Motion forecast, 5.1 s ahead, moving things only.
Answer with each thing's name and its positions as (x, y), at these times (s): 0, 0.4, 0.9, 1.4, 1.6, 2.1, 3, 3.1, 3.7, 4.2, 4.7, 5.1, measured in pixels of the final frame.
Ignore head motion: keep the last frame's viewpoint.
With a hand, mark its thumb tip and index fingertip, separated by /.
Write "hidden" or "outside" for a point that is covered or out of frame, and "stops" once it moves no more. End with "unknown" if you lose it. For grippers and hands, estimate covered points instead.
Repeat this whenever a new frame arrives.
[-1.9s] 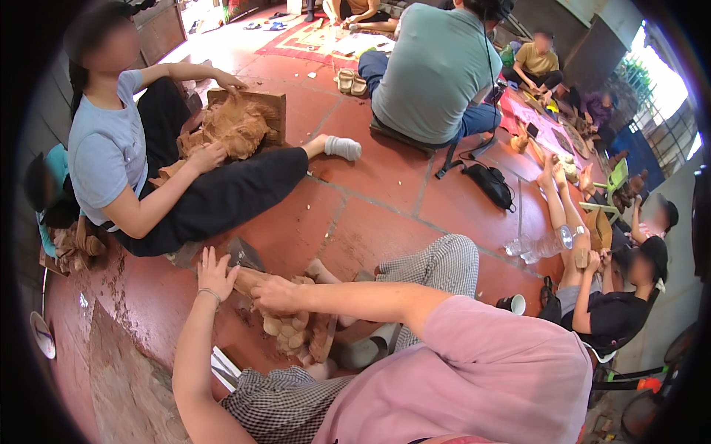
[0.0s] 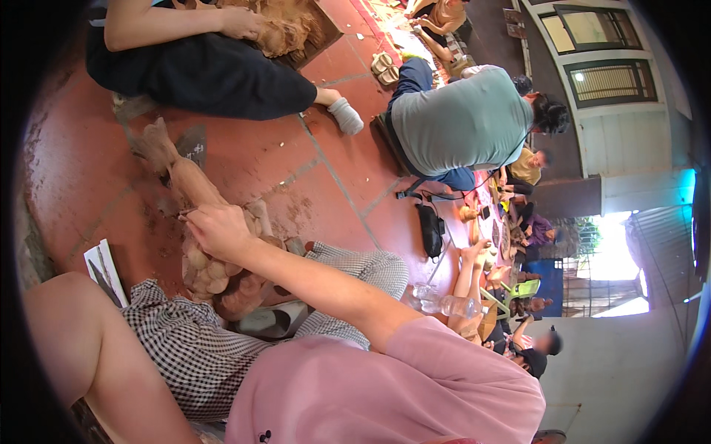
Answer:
small folded piece of sandpaper: (183, 215) (180, 214) (187, 214) (195, 213) hidden hidden (203, 222) (187, 222) (192, 210) (183, 207) (193, 199) (194, 199)
right hand: (190, 224)/(194, 220) (187, 222)/(189, 219) (193, 222)/(197, 220) (207, 227)/(207, 222) (192, 222)/(196, 222) (205, 229)/(203, 225) (211, 224)/(212, 220) (193, 223)/(196, 219) (200, 217)/(200, 211) (188, 206)/(182, 201) (207, 206)/(200, 198) (213, 207)/(207, 205)

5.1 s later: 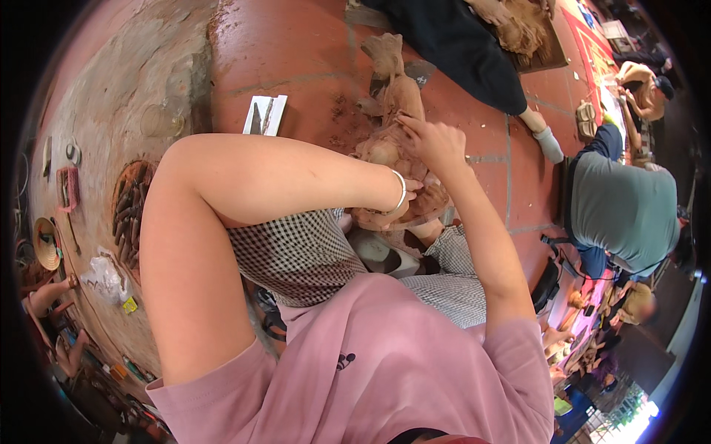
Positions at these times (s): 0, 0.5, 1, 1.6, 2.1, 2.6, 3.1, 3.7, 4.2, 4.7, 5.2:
small folded piece of sandpaper: (398, 115) (397, 114) (441, 116) (397, 119) hidden hidden hidden hidden hidden hidden (441, 145)
left hand: (377, 229)/(389, 216) (376, 228)/(385, 214) (372, 220)/(380, 205) (378, 226)/(389, 212) (371, 230)/(383, 215) (376, 228)/(391, 212) (377, 224)/(393, 212) (374, 221)/(391, 210) (379, 221)/(391, 208) (379, 225)/(387, 213) (369, 221)/(386, 207)
right hand: (411, 131)/(406, 127) (409, 125)/(404, 118) (446, 128)/(446, 120) (402, 130)/(401, 122) (381, 131)/(383, 133) (371, 127)/(372, 128) (379, 139)/(381, 139) (382, 130)/(382, 131) (381, 132)/(383, 132) (386, 133)/(390, 133) (446, 147)/(438, 145)

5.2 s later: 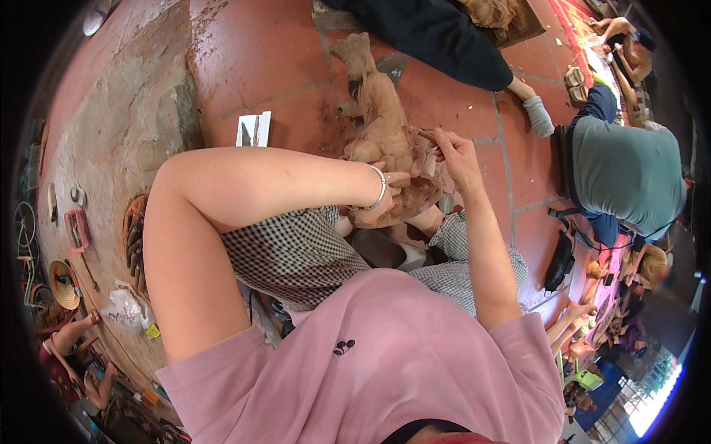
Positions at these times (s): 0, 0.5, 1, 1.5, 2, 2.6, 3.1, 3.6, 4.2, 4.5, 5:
small folded piece of sandpaper: (427, 135) (397, 139) (389, 135) hidden hidden (369, 122) (369, 122) (369, 121) (369, 119) (376, 121) (376, 121)
left hand: (367, 221)/(383, 204) (370, 224)/(386, 205) (370, 216)/(381, 202) (379, 225)/(383, 210) (390, 192)/(397, 177) (266, 224)/(273, 197) (493, 216)/(555, 180) (426, 244)/(461, 230) (262, 140)/(244, 141) (364, 84)/(362, 36) (400, 255)/(398, 238)
right hand: (431, 137)/(424, 136) (393, 141)/(398, 137) (383, 138)/(383, 134) (371, 134)/(371, 133) (366, 131)/(373, 125) (371, 124)/(377, 123) stops

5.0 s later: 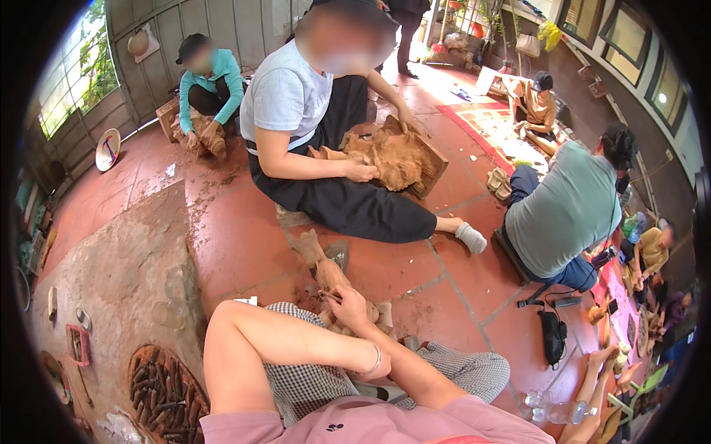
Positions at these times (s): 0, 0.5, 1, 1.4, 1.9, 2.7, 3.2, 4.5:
left hand: (370, 387)/(366, 375) (380, 373)/(372, 362) (382, 368)/(374, 357) (264, 285)/(258, 281) (273, 296)/(266, 277) (350, 342)/(349, 322) (349, 343)/(349, 324) (342, 347)/(341, 327)

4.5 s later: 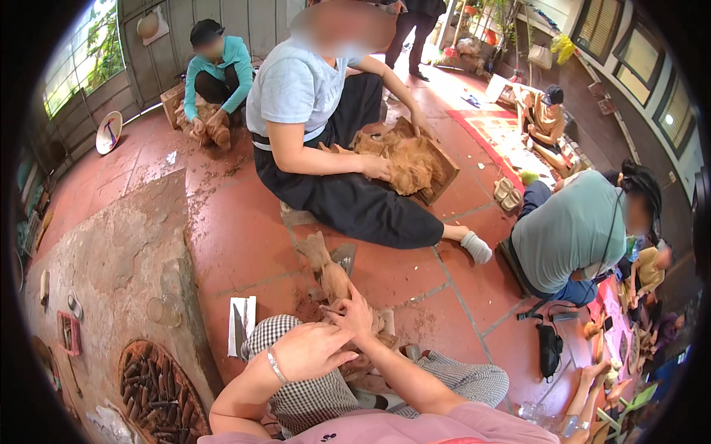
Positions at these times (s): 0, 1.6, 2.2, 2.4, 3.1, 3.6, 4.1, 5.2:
left hand: (353, 359)/(353, 338) (352, 357)/(355, 333) (353, 358)/(353, 336) (356, 358)/(354, 336) (370, 349)/(356, 333) (373, 343)/(361, 330) (252, 336)/(253, 338) (207, 414)/(203, 410)
right hand: (326, 311)/(339, 312) (330, 314)/(339, 311) (325, 312)/(337, 311) (328, 310)/(336, 307) (339, 302)/(346, 297) (346, 293)/(348, 284) unknown

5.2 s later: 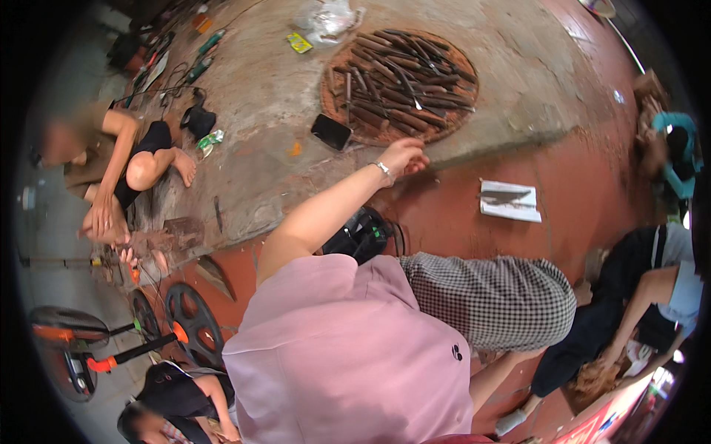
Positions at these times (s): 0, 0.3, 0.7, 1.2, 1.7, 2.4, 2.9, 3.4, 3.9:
small folded piece of sandpaper: hidden hidden hidden (531, 324) (531, 312) (533, 304) (531, 317) (535, 304) (523, 317)
left hand: (418, 150)/(416, 142) (425, 194)/(425, 187) (492, 205)/(497, 197) (602, 286)/(611, 281) (457, 333)/(469, 343) (456, 336)/(468, 363) (455, 337)/(465, 359) stops

